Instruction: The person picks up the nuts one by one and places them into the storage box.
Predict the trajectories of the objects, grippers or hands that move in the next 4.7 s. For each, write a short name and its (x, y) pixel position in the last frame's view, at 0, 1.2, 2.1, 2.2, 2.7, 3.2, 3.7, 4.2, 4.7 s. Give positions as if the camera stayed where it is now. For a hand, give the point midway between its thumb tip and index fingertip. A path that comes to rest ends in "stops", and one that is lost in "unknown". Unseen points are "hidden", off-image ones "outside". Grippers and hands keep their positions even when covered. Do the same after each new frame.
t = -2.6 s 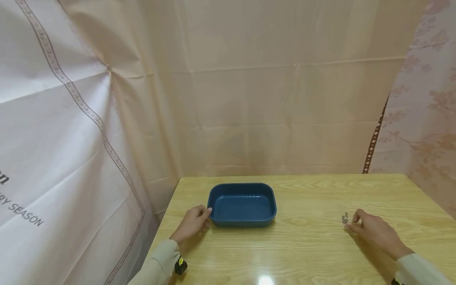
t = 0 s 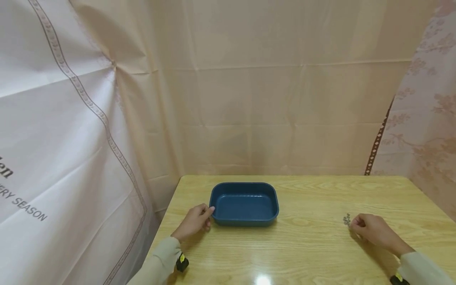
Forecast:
small metal nut: (351, 227) (342, 217) (336, 214) (334, 214) (327, 212) (319, 209) (311, 208) (304, 206) (296, 204)
right hand: (352, 226) (344, 218) (337, 216) (335, 215) (327, 213) (320, 210) (312, 209) (305, 207) (297, 204)

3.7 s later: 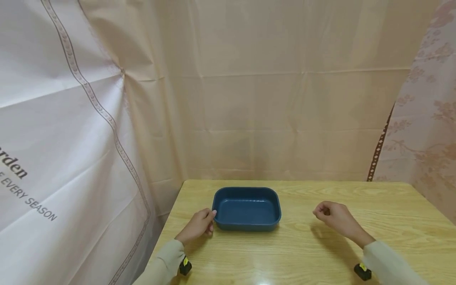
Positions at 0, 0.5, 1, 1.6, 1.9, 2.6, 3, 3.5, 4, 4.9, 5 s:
small metal nut: (313, 212) (307, 210) (298, 208) (288, 207) (282, 206) (272, 205) (266, 205) (259, 206) (254, 210) (252, 215) (252, 215)
right hand: (314, 213) (307, 211) (300, 209) (290, 208) (284, 207) (273, 206) (267, 206) (261, 207) (256, 211) (253, 216) (252, 217)

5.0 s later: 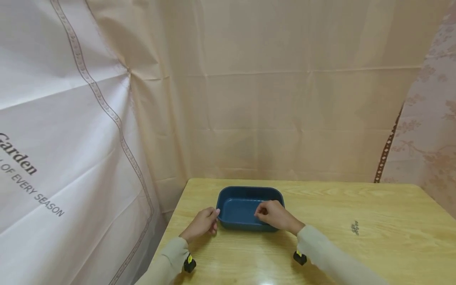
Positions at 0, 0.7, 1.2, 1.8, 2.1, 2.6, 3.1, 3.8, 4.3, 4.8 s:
right hand: (256, 216) (256, 214) (264, 210) (280, 207) (287, 207) (302, 210) (317, 213) (339, 221) (351, 225) (358, 228)

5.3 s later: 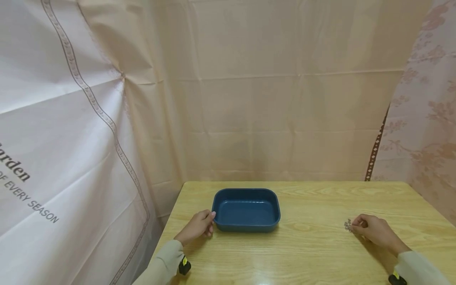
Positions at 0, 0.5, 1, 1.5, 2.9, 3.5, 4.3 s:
right hand: (351, 226) (349, 225) (348, 226) (350, 229) (355, 234) (357, 234) (356, 227)

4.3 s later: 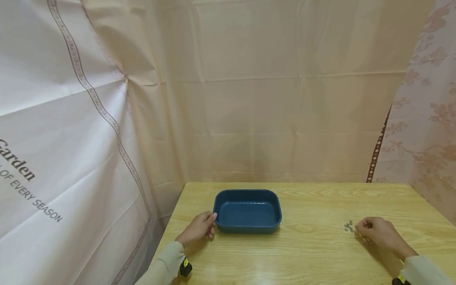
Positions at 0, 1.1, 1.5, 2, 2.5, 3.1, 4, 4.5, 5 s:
small metal nut: (356, 227) (349, 223) (345, 220) (340, 219) (336, 217) (329, 216) (322, 213) (317, 212) (308, 210)
right hand: (357, 228) (350, 223) (346, 220) (342, 220) (337, 218) (330, 216) (322, 214) (318, 213) (310, 211)

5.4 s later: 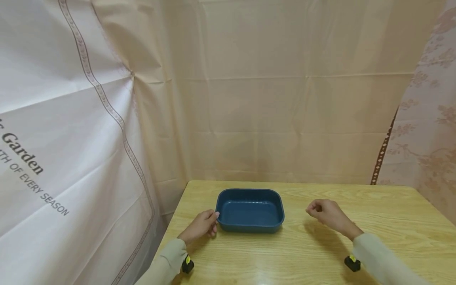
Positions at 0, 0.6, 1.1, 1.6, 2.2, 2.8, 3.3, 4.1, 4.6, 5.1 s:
small metal nut: (306, 211) (299, 210) (293, 209) (287, 208) (280, 209) (272, 209) (269, 209) (257, 213) (251, 213) (247, 216)
right hand: (307, 211) (299, 210) (295, 210) (289, 209) (282, 210) (274, 210) (270, 211) (259, 213) (252, 215) (248, 216)

